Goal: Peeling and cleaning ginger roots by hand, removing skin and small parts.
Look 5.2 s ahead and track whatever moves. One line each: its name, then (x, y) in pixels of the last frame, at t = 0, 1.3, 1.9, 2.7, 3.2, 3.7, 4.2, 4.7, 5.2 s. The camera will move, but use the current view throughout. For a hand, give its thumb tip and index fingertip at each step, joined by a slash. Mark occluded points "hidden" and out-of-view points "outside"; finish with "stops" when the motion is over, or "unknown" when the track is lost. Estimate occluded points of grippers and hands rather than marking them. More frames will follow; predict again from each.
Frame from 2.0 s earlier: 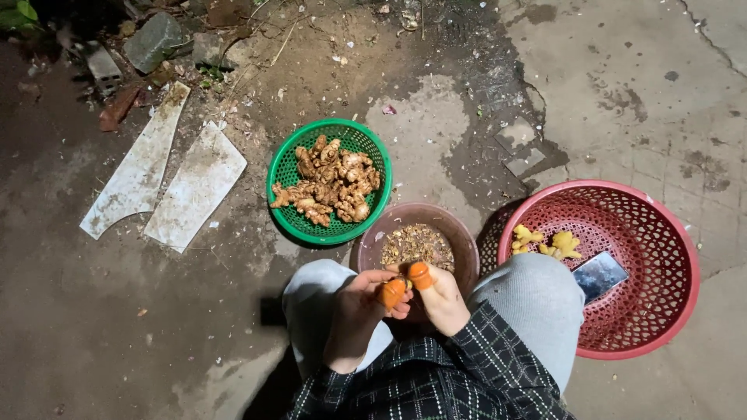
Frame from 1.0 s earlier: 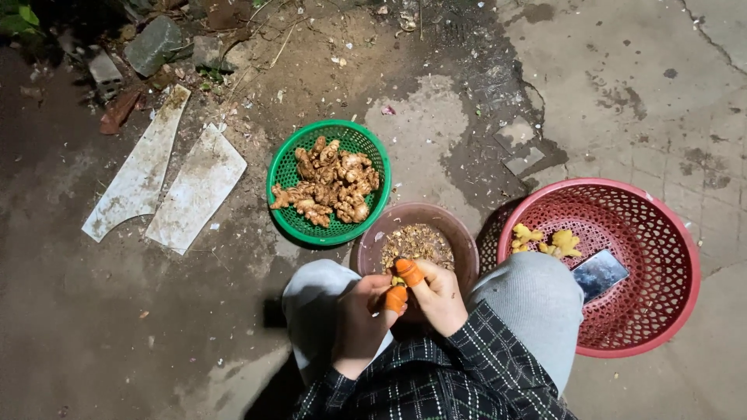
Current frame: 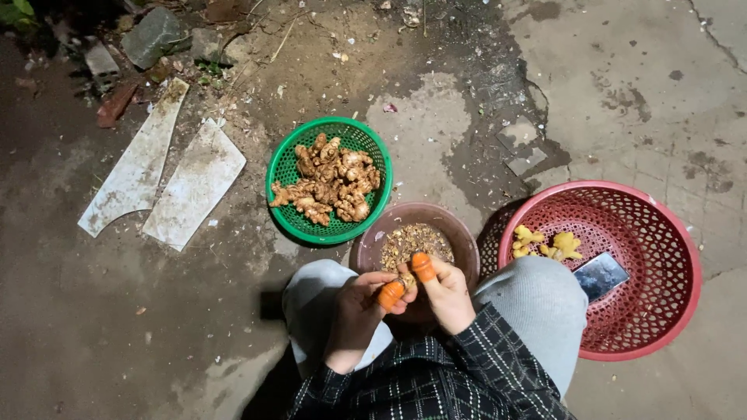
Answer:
partly peeled ginger piece: (406, 279) (415, 286) (421, 294) (421, 292) (419, 300) (424, 294) (424, 287) stops
left hand: (395, 295)/(398, 281) (412, 302)/(408, 291) (410, 309)/(403, 295) (412, 311)/(407, 297) (408, 312)/(411, 293) (408, 313)/(410, 290) (415, 308)/(409, 292) (412, 311)/(411, 295) (416, 305)/(404, 285)
right hand: (418, 267)/(406, 266) (422, 273)/(417, 281) (431, 269)/(416, 285) (434, 267)/(417, 282) (433, 266)/(421, 285) (440, 269)/(423, 277) (437, 261)/(417, 282) (438, 261)/(419, 281) (431, 266)/(414, 278)

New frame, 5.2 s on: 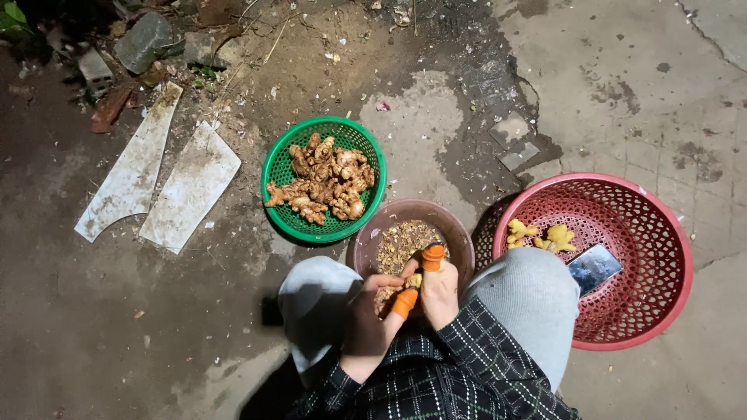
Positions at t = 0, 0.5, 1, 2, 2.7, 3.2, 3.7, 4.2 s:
left hand: (409, 302)/(397, 282) (397, 305)/(403, 295) (405, 300)/(404, 293) (406, 303)/(404, 298) (393, 302)/(404, 290) (388, 300)/(406, 286) (395, 312)/(404, 295) (400, 308)/(405, 293)
right hand: (424, 263)/(407, 275) (420, 264)/(408, 274) (432, 255)/(410, 279) (420, 268)/(407, 279) (437, 254)/(414, 278) (421, 256)/(406, 278) (419, 259)/(409, 282) (415, 265)/(408, 283)

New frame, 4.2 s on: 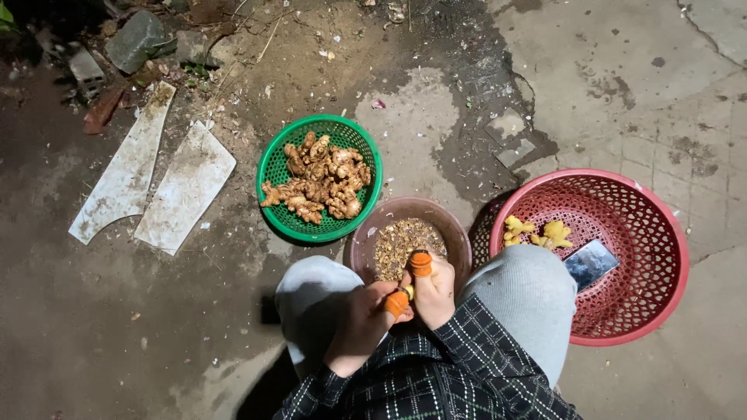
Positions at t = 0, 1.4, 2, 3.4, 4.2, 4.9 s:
right hand: (413, 264)/(406, 282) (421, 257)/(407, 269) (415, 258)/(407, 274) (423, 258)/(413, 270) (436, 244)/(421, 266) (426, 249)/(415, 275)

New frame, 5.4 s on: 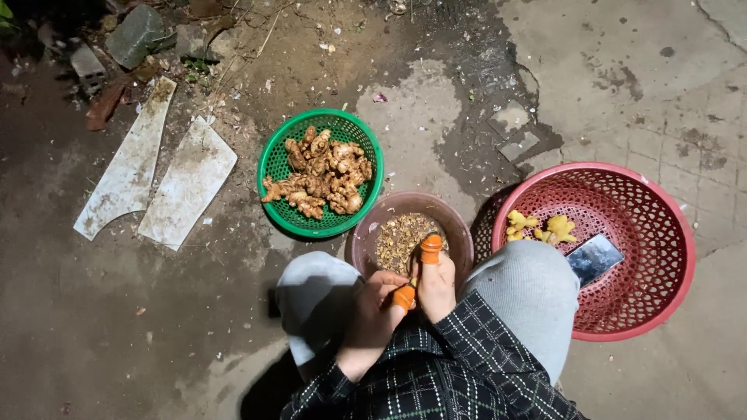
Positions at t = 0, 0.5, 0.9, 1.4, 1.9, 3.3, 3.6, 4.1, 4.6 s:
partly peeled ginger piece: (414, 281) (415, 281) (397, 304) (391, 265) (384, 270) (385, 272) stops
left hand: (401, 306)/(406, 285) (401, 299)/(404, 281) (390, 273)/(408, 273) (376, 284)/(386, 260) (366, 274)/(380, 260) (379, 287)/(381, 265) (371, 278)/(381, 261) (380, 279)/(387, 261) (375, 274)/(379, 261)
right hand: (427, 251)/(416, 271) (429, 245)/(415, 272) (400, 251)/(403, 255) (407, 271)/(405, 256) (402, 280)/(396, 259) (407, 283)/(399, 268) (401, 282)/(396, 266) (404, 281)/(398, 263) (405, 288)/(395, 264)

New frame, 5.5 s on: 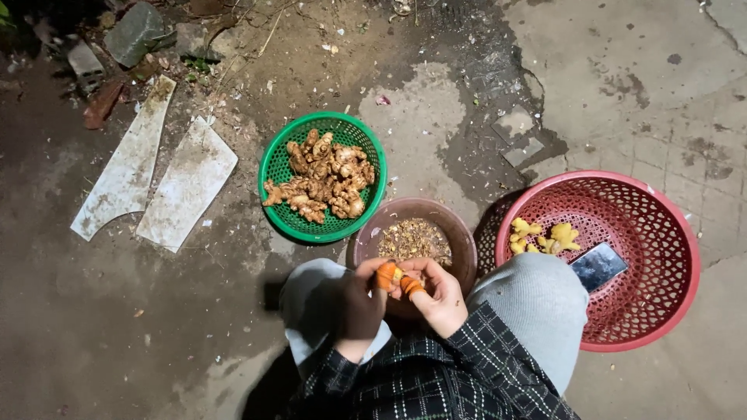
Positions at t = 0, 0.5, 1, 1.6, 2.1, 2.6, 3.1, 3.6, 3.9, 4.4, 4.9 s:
partly peeled ginger piece: (398, 275) (393, 278) (388, 275) (392, 276) (412, 267) (415, 282) (410, 272) (411, 267) (409, 272) (401, 274) (400, 275)
left hand: (390, 272)/(391, 263) (383, 265)/(388, 263) (390, 237)/(392, 261) (394, 236)/(397, 261) (403, 246)/(399, 240) (403, 306)/(406, 267) (418, 266)/(409, 259) (404, 253)/(414, 244) (405, 252)/(419, 255) (401, 240)/(404, 263) (408, 239)/(402, 268)
right hand: (411, 293)/(401, 267) (399, 287)/(394, 267) (398, 288)/(391, 268) (406, 287)/(398, 269) (408, 289)/(399, 264) (400, 291)/(394, 290) (409, 289)/(404, 298) (410, 289)/(414, 303) (413, 290)/(415, 302) (410, 292)/(407, 274) (405, 292)/(404, 270)

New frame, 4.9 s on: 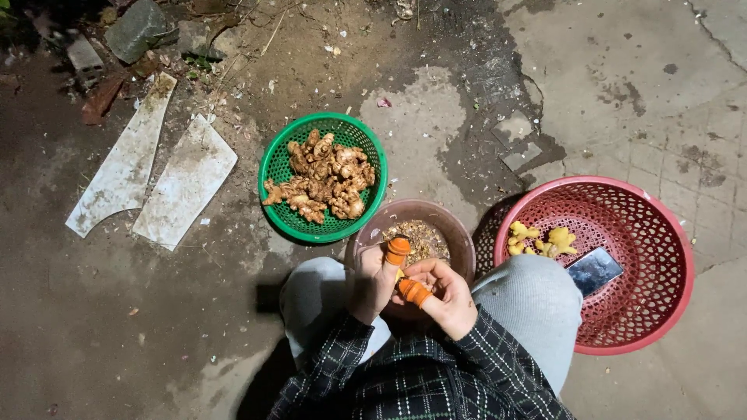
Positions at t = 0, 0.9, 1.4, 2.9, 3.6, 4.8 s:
partly peeled ginger piece: (399, 275) (403, 275) (396, 272) (408, 278) (397, 276) (532, 280)
left hand: (407, 240)/(402, 269) (416, 244)/(395, 270) (395, 242)/(399, 264) (418, 253)/(395, 277) (394, 239)/(397, 273) (448, 166)/(420, 188)
right hand: (404, 293)/(404, 271) (414, 293)/(407, 274) (413, 281)/(409, 265) (410, 292)/(407, 277) (417, 283)/(404, 265) (446, 321)/(435, 295)

